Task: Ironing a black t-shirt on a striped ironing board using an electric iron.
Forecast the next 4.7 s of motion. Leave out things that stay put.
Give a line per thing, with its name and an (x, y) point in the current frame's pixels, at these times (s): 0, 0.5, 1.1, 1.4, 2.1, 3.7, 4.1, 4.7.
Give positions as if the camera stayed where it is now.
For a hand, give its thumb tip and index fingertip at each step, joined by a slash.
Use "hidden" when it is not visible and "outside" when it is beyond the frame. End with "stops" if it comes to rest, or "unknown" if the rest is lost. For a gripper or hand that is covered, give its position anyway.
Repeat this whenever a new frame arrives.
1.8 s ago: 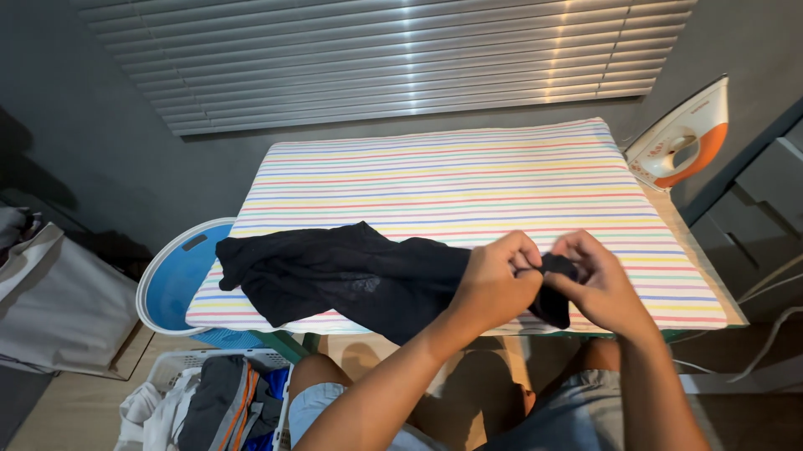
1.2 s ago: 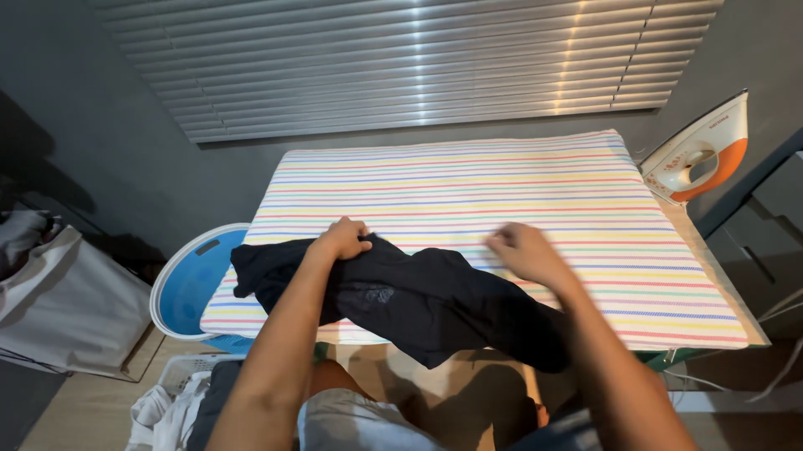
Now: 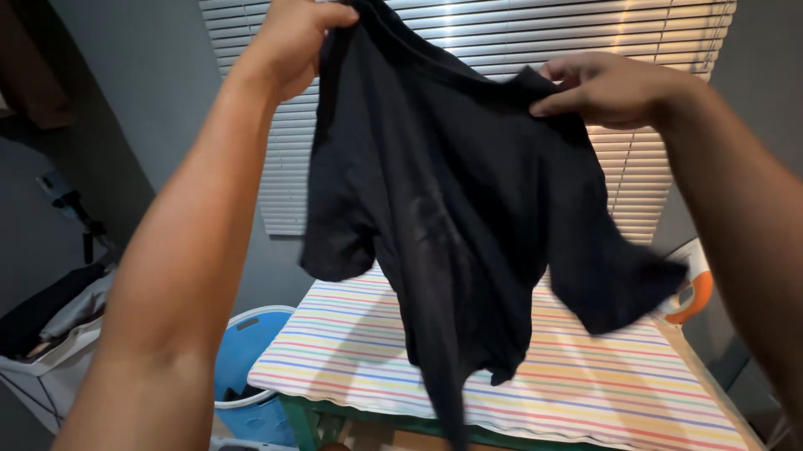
black t-shirt: (458, 207) (456, 354) (474, 326) (466, 308) (478, 297) (515, 274) (482, 406) (467, 382)
left hand: (351, 14)/(353, 5) (395, 243)/(399, 223) (379, 205)/(379, 202) (387, 186)/(388, 185) (387, 178)/(371, 187) (324, 133)/(325, 152) (315, 291)/(313, 286) (407, 288)/(398, 291)
right hand: (540, 105)/(538, 103) (549, 315)/(543, 309) (561, 256)/(562, 262) (564, 234)/(571, 237) (628, 200)/(635, 207) unknown

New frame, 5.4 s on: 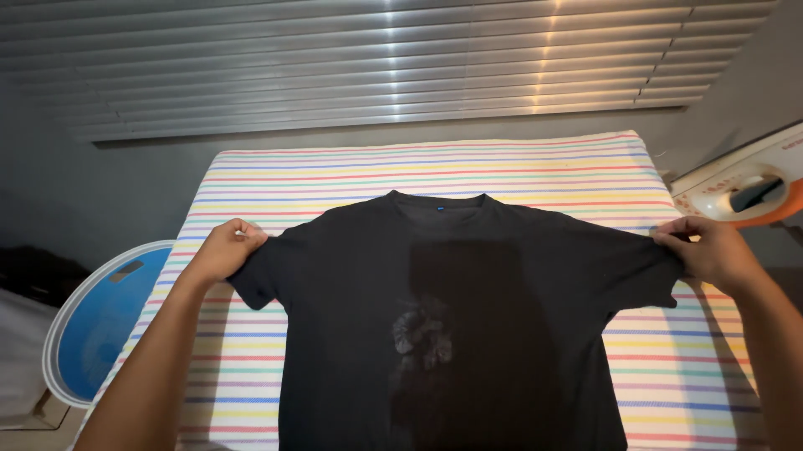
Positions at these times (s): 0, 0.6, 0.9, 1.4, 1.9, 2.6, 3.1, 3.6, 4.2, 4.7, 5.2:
black t-shirt: (445, 326) (458, 328) (455, 329) (472, 327) (469, 303) (482, 302) (479, 307) (461, 311) stops
white and orange electric iron: (745, 188) (745, 188) (745, 188) (745, 188) (745, 188) (745, 188) (745, 188) (745, 188) (745, 188) (789, 151) (630, 180)
left hand: (262, 235)/(258, 239) (287, 270)/(280, 252) (338, 281)/(332, 255) (563, 255)/(580, 233) (673, 248)/(665, 237) (691, 232)/(685, 229) (682, 226)/(673, 223) (508, 189)/(478, 183) (531, 181)/(523, 169) outside/(645, 411) (334, 232)/(316, 221)
right hand: (657, 237)/(662, 239) (658, 285)/(675, 288) (663, 284)/(666, 286) (673, 293)/(690, 279) (668, 301)/(692, 290) (666, 293)/(678, 289) (689, 320)/(697, 327) (637, 262)/(656, 234) (731, 239)/(777, 223) (799, 167)/outside unknown

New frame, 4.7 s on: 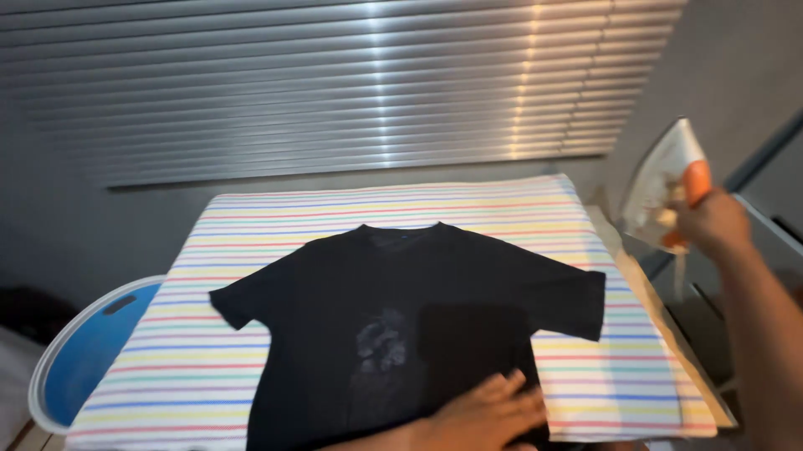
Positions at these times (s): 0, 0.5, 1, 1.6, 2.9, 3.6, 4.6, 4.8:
white and orange electric iron: (665, 190) (533, 211) (353, 240) (352, 242) (353, 248) (326, 306) (370, 267) (360, 316)
left hand: (529, 448)/(543, 403) (291, 259)/(276, 250) (285, 256)/(274, 256) (295, 249)/(286, 258) (292, 236)/(285, 243) (282, 235)/(277, 242) (281, 231)/(276, 235) (277, 231)/(273, 235)

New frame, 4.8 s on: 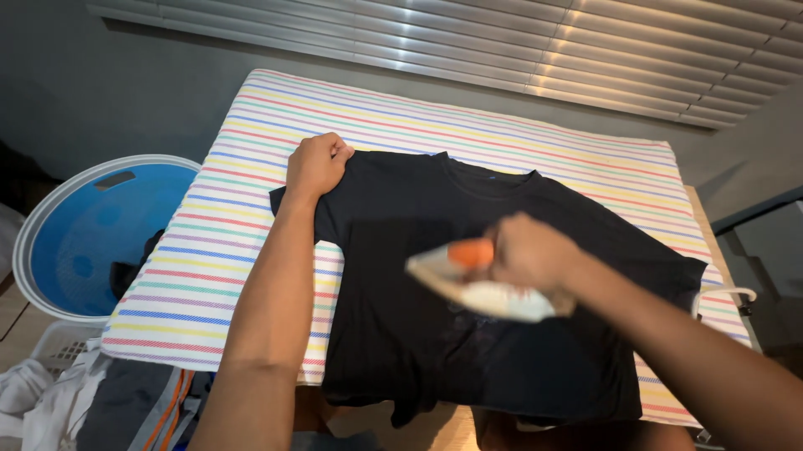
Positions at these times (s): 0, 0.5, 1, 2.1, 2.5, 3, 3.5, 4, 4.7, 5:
white and orange electric iron: (487, 282) (549, 232) (571, 293) (602, 227) (560, 225) (542, 223) (538, 240) (487, 206) (440, 193) (481, 203)
left hand: (351, 149)/(343, 153) (351, 148)/(342, 154) (352, 150)/(343, 155) (450, 212)/(442, 175) (449, 164)/(436, 153) (452, 150)/(437, 144) (420, 155)/(399, 158) (365, 164)/(349, 163) (345, 157)/(340, 162) (345, 156)/(339, 162)
right hand: (466, 285)/(502, 270) (514, 221)/(558, 226) (546, 281)/(590, 282) (573, 212)/(612, 219) (540, 213)/(569, 208) (541, 221)/(546, 197) (515, 226)/(535, 215) (456, 190)/(487, 186) (417, 177)/(445, 158) (453, 182)/(490, 175)

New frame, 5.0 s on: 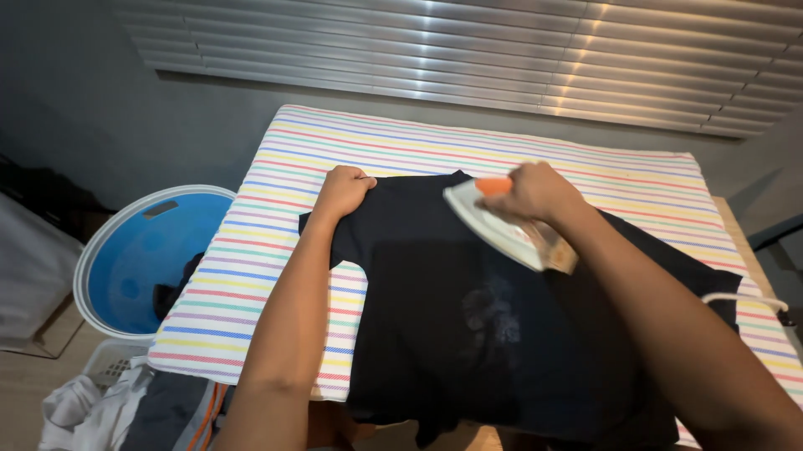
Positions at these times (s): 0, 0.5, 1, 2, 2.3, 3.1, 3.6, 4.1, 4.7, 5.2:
white and orange electric iron: (507, 225) (543, 241) (592, 267) (616, 261) (580, 255) (545, 226) (541, 223) (563, 248) (547, 222) (529, 199)
left hand: (373, 182)/(367, 187) (375, 180)/(368, 183) (376, 180)/(368, 183) (508, 275)/(504, 234) (463, 217)/(454, 196) (451, 174)/(440, 174) stops
right hand: (478, 205)/(514, 197) (516, 223)/(551, 217) (563, 244)/(603, 243) (591, 242)/(622, 240) (553, 242)/(581, 233) (521, 216)/(543, 198) (516, 213)/(544, 197) (542, 233)/(567, 222) (526, 213)/(553, 199) (505, 191)/(529, 171)

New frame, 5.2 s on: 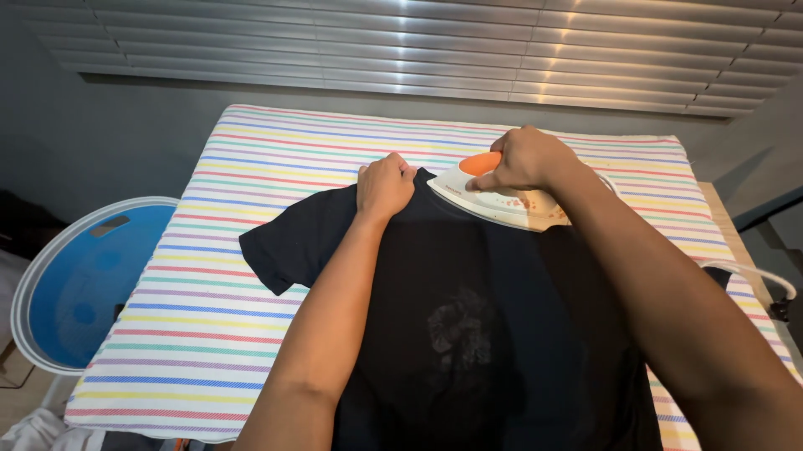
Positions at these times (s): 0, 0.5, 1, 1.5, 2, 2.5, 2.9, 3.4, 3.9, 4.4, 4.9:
white and orange electric iron: (499, 195) (564, 231) (607, 237) (632, 243) (685, 263) (752, 288) (718, 304) (701, 294) (802, 324) outside (744, 314)
left hand: (414, 168)/(405, 173) (413, 167)/(403, 171) (411, 163)/(401, 166) (414, 162)/(401, 164) (434, 181)/(426, 171) outside/(619, 436) outside outside (707, 320)/(697, 309) (697, 345)/(699, 343) (702, 384)/(700, 385)
right hand: (472, 188)/(499, 165) (533, 211)/(578, 209) (575, 224)/(616, 215) (599, 237)/(637, 223) (649, 243)/(690, 236) (722, 249)/(764, 259) (693, 296)/(722, 260) (677, 288)/(704, 247) (797, 264)/outside outside (722, 310)/(748, 278)

